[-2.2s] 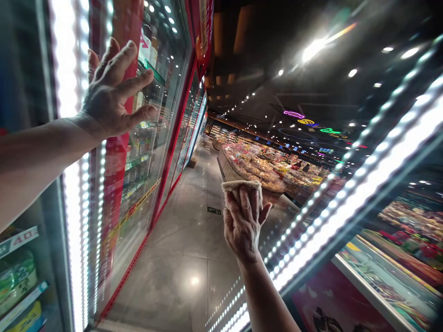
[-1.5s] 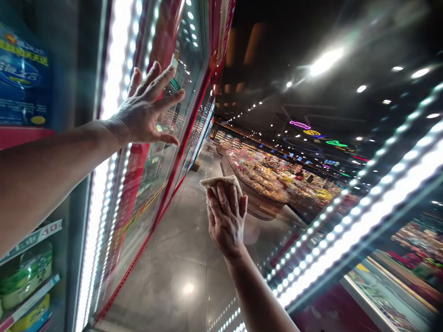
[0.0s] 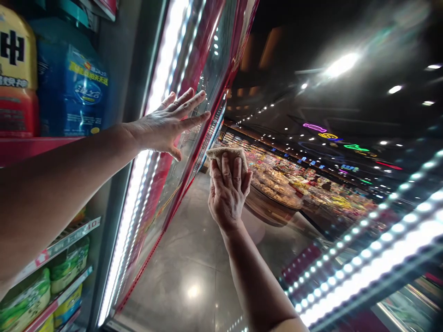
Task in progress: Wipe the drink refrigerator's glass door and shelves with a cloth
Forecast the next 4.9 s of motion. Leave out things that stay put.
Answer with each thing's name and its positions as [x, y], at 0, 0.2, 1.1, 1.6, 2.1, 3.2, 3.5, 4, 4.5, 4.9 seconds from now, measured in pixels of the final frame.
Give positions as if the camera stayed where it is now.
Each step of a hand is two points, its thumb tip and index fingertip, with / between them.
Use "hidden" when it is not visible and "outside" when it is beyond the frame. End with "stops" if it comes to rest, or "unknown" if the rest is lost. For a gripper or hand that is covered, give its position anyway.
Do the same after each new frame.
beige cleaning cloth: [228, 159] [213, 166] [187, 153] [166, 172] [157, 188] [189, 199] [199, 200] [202, 216] [212, 221] [220, 231]
left hand: [185, 156]/[208, 114] [180, 155]/[207, 116] [163, 147]/[197, 121] [162, 138]/[197, 121] [170, 151]/[199, 120] [190, 170]/[193, 125] [191, 169]/[192, 143] [189, 187]/[192, 143] [189, 184]/[191, 141] [188, 185]/[188, 140]
right hand: [213, 184]/[210, 163] [206, 187]/[199, 166] [181, 180]/[170, 163] [161, 192]/[149, 177] [157, 204]/[145, 191] [185, 223]/[175, 208] [193, 227]/[182, 211] [202, 239]/[191, 224] [213, 243]/[202, 228] [220, 253]/[209, 236]

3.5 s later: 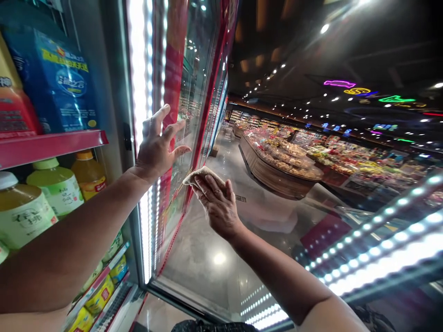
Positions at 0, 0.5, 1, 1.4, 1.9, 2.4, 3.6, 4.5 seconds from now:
beige cleaning cloth: [204, 178] [208, 192] [219, 196] [227, 204] [240, 201] [254, 199] [288, 217] [314, 239]
left hand: [189, 148]/[185, 120] [191, 166]/[184, 120] [191, 164]/[184, 118] [191, 165]/[181, 118] [197, 167]/[177, 136] [200, 182]/[188, 155] [199, 197]/[179, 169] [199, 197]/[184, 171]
right hand: [201, 203]/[188, 189] [211, 212]/[199, 200] [222, 215]/[209, 202] [230, 222]/[218, 208] [241, 219]/[230, 205] [249, 221]/[240, 206] [273, 233]/[269, 219] [285, 235]/[302, 225]

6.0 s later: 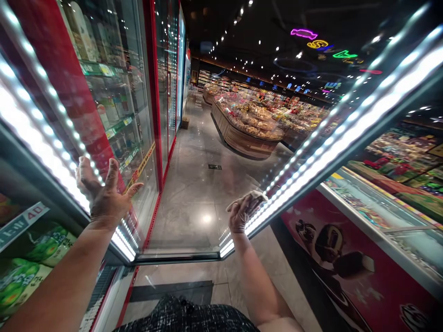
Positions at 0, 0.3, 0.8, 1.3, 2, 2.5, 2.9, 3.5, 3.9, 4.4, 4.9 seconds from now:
beige cleaning cloth: [251, 201] [235, 197] [234, 197] [232, 191] [203, 189] [193, 183] [181, 178] [152, 187] [145, 185] [117, 189] [108, 204]
left hand: [142, 186]/[119, 161] [139, 187]/[117, 163] [136, 192]/[117, 170] [134, 194]/[115, 171] [131, 196]/[117, 173] [129, 197]/[115, 174] [118, 197]/[113, 178] [90, 195]/[107, 182] [101, 165]/[98, 142] [102, 171]/[96, 143] [99, 173]/[99, 147]
right hand: [236, 203]/[249, 193] [225, 203]/[233, 191] [220, 202]/[225, 189] [214, 200]/[217, 186] [195, 200]/[190, 188] [185, 201]/[175, 190] [175, 198]/[165, 185] [155, 203]/[139, 192] [147, 204]/[130, 193] [126, 208]/[108, 200] [114, 216]/[100, 209]

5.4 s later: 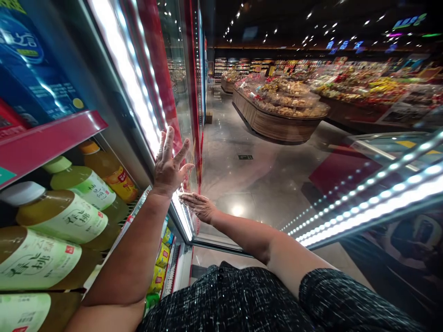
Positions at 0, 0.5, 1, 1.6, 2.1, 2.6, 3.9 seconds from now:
beige cleaning cloth: [186, 197] [191, 190] [198, 190] [193, 194] [213, 193] [228, 190] [270, 184]
left hand: [190, 164]/[192, 137] [196, 168]/[191, 138] [204, 170]/[194, 135] [207, 165]/[205, 135] [208, 168]/[199, 140] [208, 169]/[191, 143] [213, 174]/[190, 150]
right hand: [191, 205]/[179, 201] [198, 202]/[187, 196] [200, 200]/[188, 193] [197, 204]/[186, 200] [215, 201]/[207, 197] [230, 200]/[220, 195] [251, 194]/[251, 184]

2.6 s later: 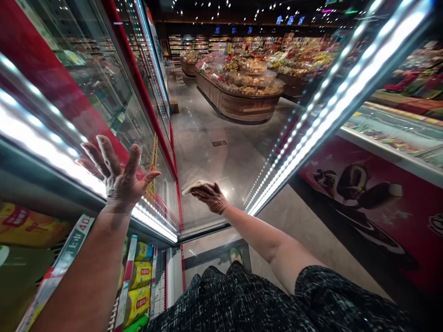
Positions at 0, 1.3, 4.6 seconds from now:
beige cleaning cloth: [199, 187] [239, 171] [270, 160]
left hand: [161, 174]/[130, 145] [168, 179]/[133, 154] [169, 179]/[141, 166]
right hand: [202, 197]/[191, 194] [222, 186]/[220, 176] [264, 166]/[272, 152]

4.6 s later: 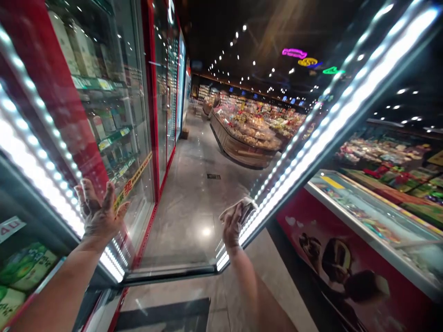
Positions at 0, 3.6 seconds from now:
beige cleaning cloth: [239, 209] [203, 222]
left hand: [130, 201]/[107, 182] [167, 243]/[154, 231]
right hand: [232, 214]/[242, 202] [200, 229]/[194, 225]

